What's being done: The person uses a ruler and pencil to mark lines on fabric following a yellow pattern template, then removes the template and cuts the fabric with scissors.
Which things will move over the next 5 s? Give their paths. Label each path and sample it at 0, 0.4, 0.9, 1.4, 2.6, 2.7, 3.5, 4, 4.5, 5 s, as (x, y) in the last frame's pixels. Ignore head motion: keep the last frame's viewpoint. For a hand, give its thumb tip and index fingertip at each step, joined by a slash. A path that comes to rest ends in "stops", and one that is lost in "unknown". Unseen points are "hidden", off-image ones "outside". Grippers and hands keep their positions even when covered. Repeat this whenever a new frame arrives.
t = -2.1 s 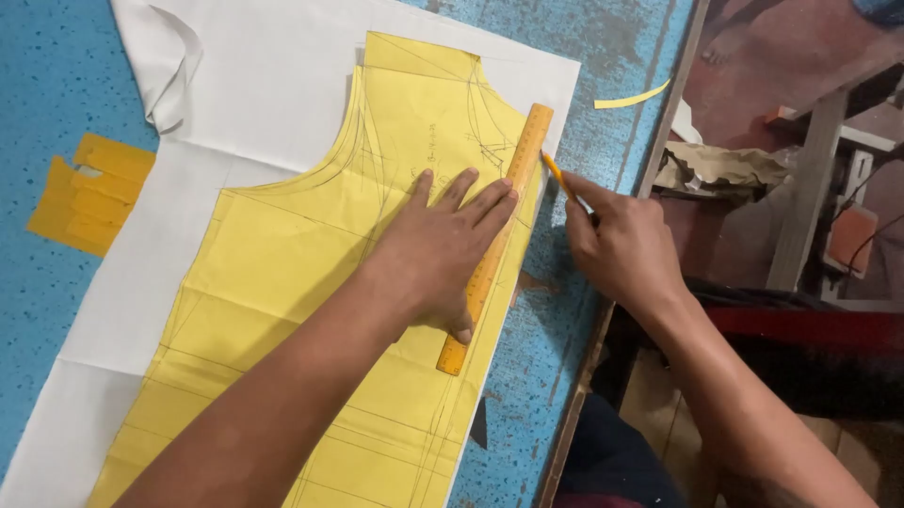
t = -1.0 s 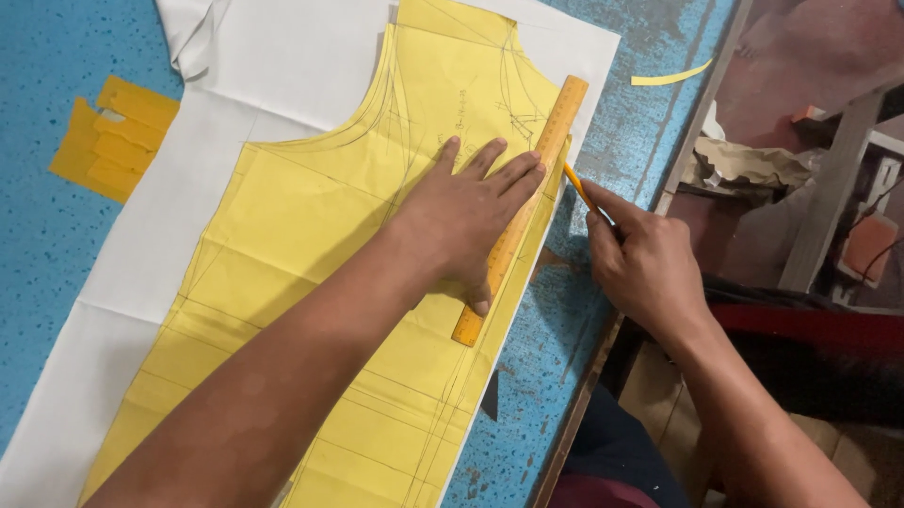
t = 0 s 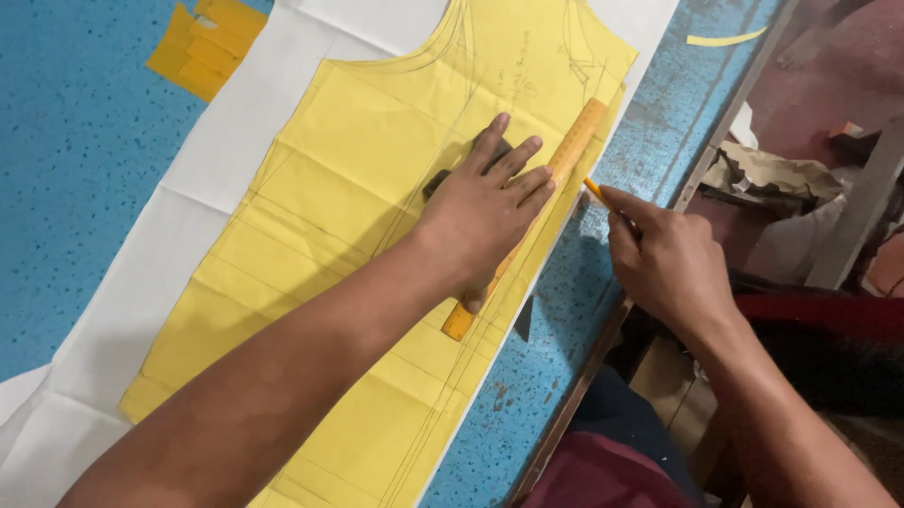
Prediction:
yellow pencil: (605, 199) (607, 200) (607, 202) (606, 205) (538, 304) stops
orange ruler: (524, 220) (527, 219) (528, 218) (529, 216) (508, 247) (496, 267) (471, 297) stops
left hand: (470, 316)/(555, 184) (476, 320)/(556, 185) (478, 326)/(560, 187) (476, 326)/(558, 185) (458, 359)/(533, 221) (436, 383)/(521, 243) (421, 410)/(494, 274) (420, 409)/(492, 269) (422, 404)/(496, 266) (426, 402)/(497, 265)
right hand: (618, 216)/(603, 189) (618, 217)/(604, 192) (616, 218)/(607, 191) (616, 219)/(605, 194) (557, 334)/(538, 292) (558, 335)/(537, 292) (559, 325)/(537, 295) (556, 335)/(539, 294) stops

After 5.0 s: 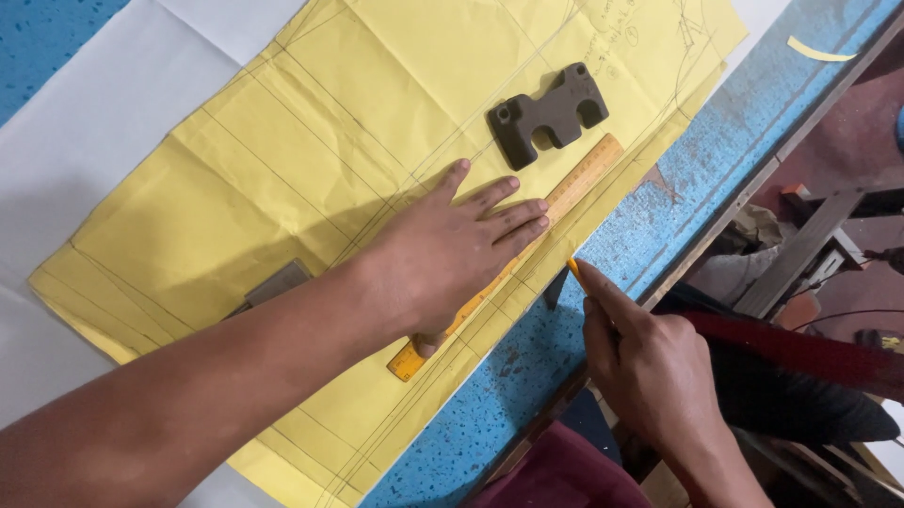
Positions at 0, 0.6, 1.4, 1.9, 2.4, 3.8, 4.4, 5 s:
yellow pencil: (576, 271) (578, 270) (578, 273) (579, 272) (577, 272) (527, 320) (463, 386) (476, 385)
orange ruler: (506, 257) (507, 254) (511, 254) (512, 251) (513, 251) (467, 303) (462, 302) (418, 373)
left hand: (424, 354)/(547, 221) (417, 357)/(545, 220) (413, 349)/(548, 222) (412, 348)/(549, 220) (420, 354)/(549, 221) (373, 373)/(491, 279) (372, 417)/(488, 280) (332, 439)/(432, 363)
right hand: (592, 309)/(581, 259) (594, 311)/(583, 262) (594, 313)/(580, 262) (595, 312)/(582, 267) (590, 312)/(579, 264) (544, 362)/(531, 308) (477, 443)/(467, 382) (502, 428)/(476, 371)

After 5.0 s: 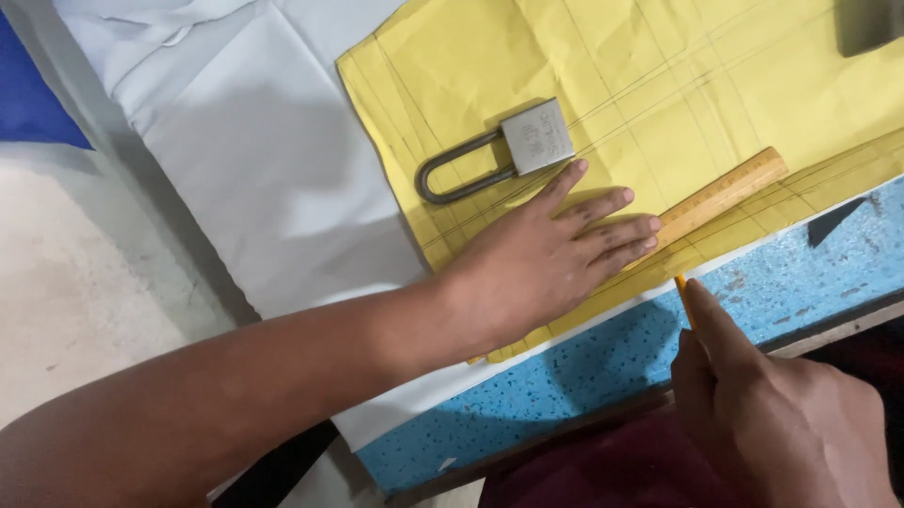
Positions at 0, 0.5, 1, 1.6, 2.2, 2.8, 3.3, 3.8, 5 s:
yellow pencil: (684, 292) (682, 308) (644, 317) (608, 321) (592, 335) (549, 348) (547, 342) (622, 313) (895, 303)
orange ruler: (629, 255) (627, 254) (629, 254) (630, 252) (630, 247) (631, 251) (623, 248) (627, 248) (623, 226)
yellow paper pattern template: (706, 63) (706, 63) (706, 63) (706, 63) (706, 63) (706, 63) (706, 63) (706, 63) (712, 38)
left hand: (515, 293)/(651, 248) (512, 286)/(649, 245) (512, 280)/(648, 244) (504, 278)/(650, 242) (507, 272)/(648, 240) (513, 277)/(650, 240) (495, 275)/(646, 233) (504, 289)/(648, 235) (600, 252)/(599, 258)
right hand: (702, 344)/(687, 279) (679, 345)/(680, 277) (691, 345)/(655, 303) (621, 340)/(606, 316) (623, 352)/(598, 325) (562, 365)/(549, 338) (560, 351)/(553, 343) (641, 329)/(632, 310) outside/(882, 305)

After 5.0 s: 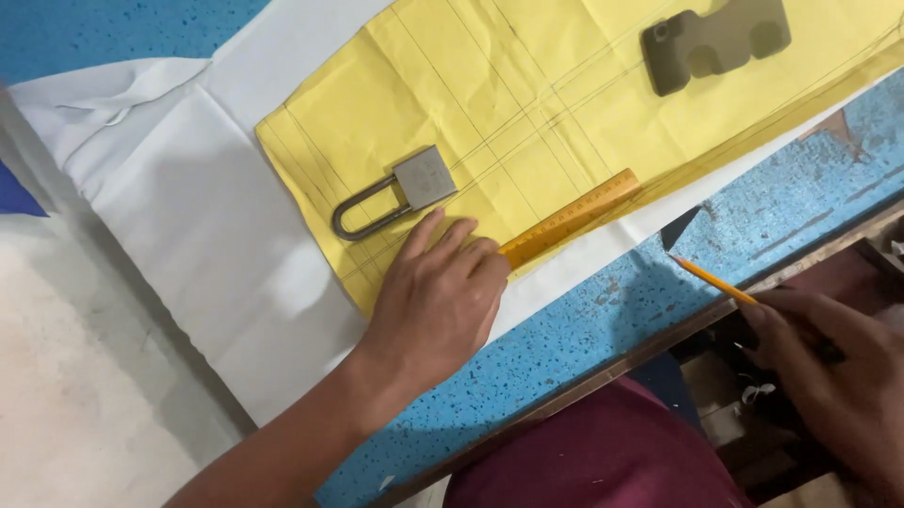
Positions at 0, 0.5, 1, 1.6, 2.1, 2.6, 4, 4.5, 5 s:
yellow pencil: (746, 299) (809, 341) (856, 353) outside outside outside outside outside outside
orange ruler: (514, 253) (550, 204) stops
yellow paper pattern template: (579, 92) (562, 83) (572, 82) (559, 86) stops
left hand: (492, 276)/(491, 282) (463, 257)/(458, 268) (466, 269)/(462, 267) (506, 308)/(484, 276) (760, 186)/(753, 160) outside outside outside outside
right hand: (754, 313)/(739, 302) (826, 367)/(804, 359) (869, 385)/(855, 369) outside outside outside outside outside outside

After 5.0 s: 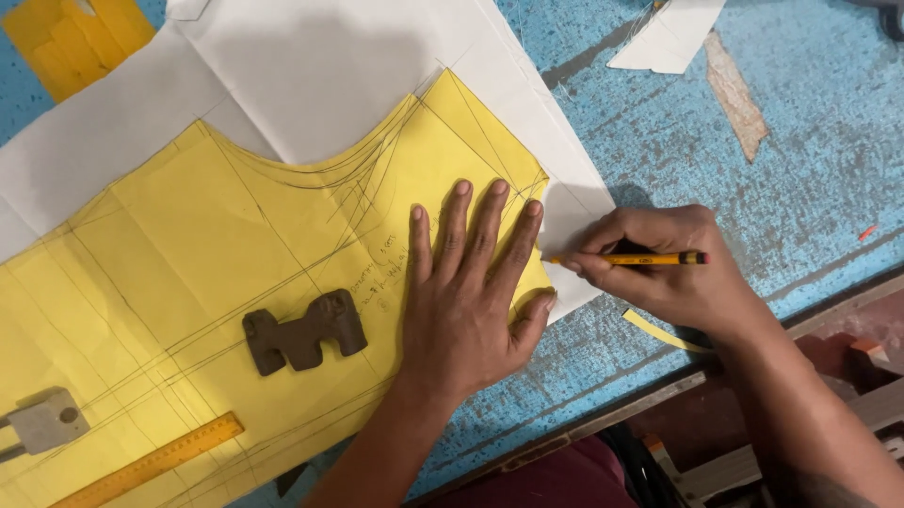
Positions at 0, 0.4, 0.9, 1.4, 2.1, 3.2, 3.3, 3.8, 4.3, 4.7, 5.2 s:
yellow pencil: (627, 258) (629, 252) (642, 252) (631, 256) (623, 239) (623, 230) (631, 223) (631, 216) (632, 210) (632, 214) (625, 230)
left hand: (553, 291)/(535, 203) (553, 291)/(536, 204) (553, 281)/(536, 204) (552, 285)/(535, 202) (554, 283)/(537, 204) (541, 261)/(541, 187) (542, 262)/(541, 185) (539, 266)/(548, 179) (538, 265)/(549, 177) (541, 275)/(548, 179) (544, 295)/(550, 181)
right hand: (575, 273)/(575, 260) (581, 265)/(585, 252) (590, 254)/(591, 249) (579, 271)/(587, 266) (574, 249)/(574, 240) (573, 241)/(572, 228) (583, 227)/(585, 216) (590, 212)/(593, 200) (594, 200)/(597, 197) (593, 204)/(595, 201) (577, 235)/(582, 228)

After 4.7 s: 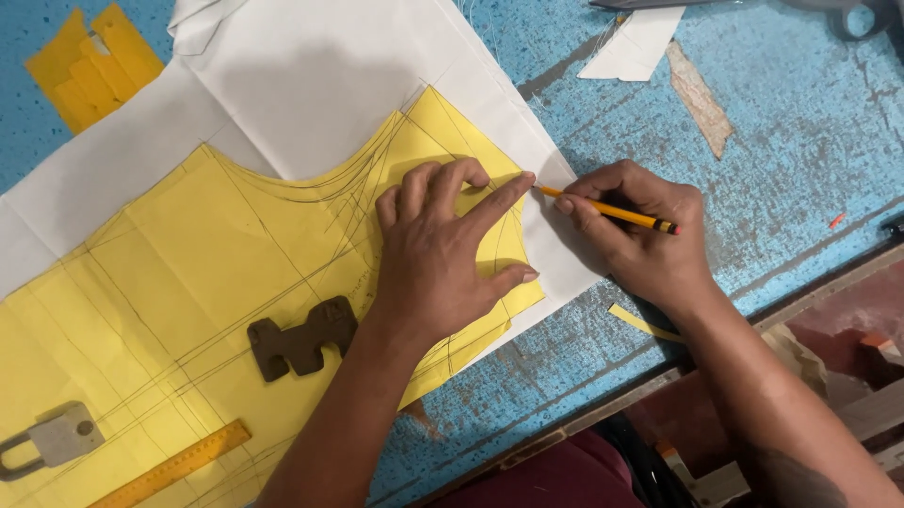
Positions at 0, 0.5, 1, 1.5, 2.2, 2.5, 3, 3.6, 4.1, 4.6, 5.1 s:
yellow pencil: (607, 209) (602, 225) (641, 198) (655, 194) (663, 191) (660, 188) (660, 188) (666, 183) (604, 345) (520, 406) (543, 397)
yellow paper pattern template: (196, 350) (196, 350) (196, 350) (196, 350) (198, 361) (190, 363) (214, 362) (221, 345) stops
left hand: (528, 272)/(528, 181) (533, 291)/(529, 183) (532, 301)/(525, 203) (457, 381)/(444, 375) (393, 423)/(391, 427) (394, 430)/(368, 397) (478, 399)/(486, 354) (419, 420)/(422, 395) (420, 427)/(416, 398) outside outside
right hand: (570, 202)/(573, 199) (557, 231)/(562, 225) (602, 181)/(599, 191) (623, 173)/(606, 179) (625, 170)/(613, 180) (624, 168)/(610, 176) (625, 169)/(611, 177) (636, 166)/(618, 166) (584, 332)/(556, 315) (514, 417)/(512, 406) (542, 389)/(533, 387)

